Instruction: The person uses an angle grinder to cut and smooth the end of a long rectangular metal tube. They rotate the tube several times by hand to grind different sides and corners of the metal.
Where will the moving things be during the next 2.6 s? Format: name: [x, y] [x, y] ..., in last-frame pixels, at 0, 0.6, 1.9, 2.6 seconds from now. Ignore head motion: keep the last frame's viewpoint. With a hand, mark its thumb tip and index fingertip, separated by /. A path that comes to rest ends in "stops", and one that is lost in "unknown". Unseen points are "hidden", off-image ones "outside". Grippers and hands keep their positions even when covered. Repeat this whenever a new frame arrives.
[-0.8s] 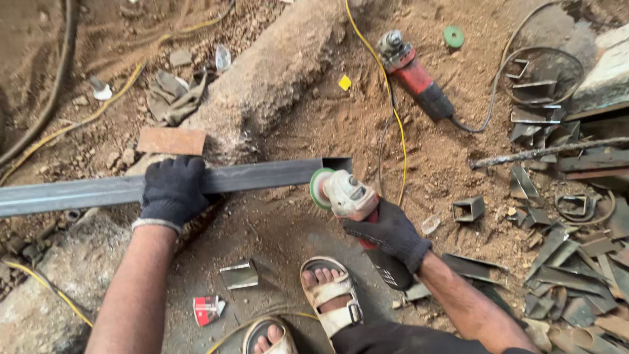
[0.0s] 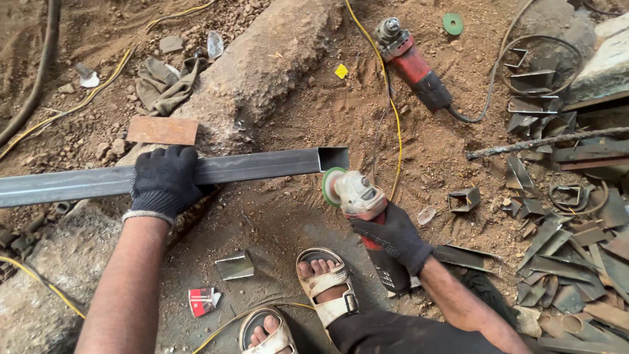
red angle grinder with green disc: [374, 220] [381, 220] [383, 218] [399, 219]
left hand: [204, 186]/[193, 158] [206, 186]/[193, 159] [207, 184]/[192, 158] [386, 285]/[365, 234]
right hand: [353, 226]/[356, 207] [372, 213]/[372, 204] [374, 211]/[369, 202] [424, 202]/[400, 202]

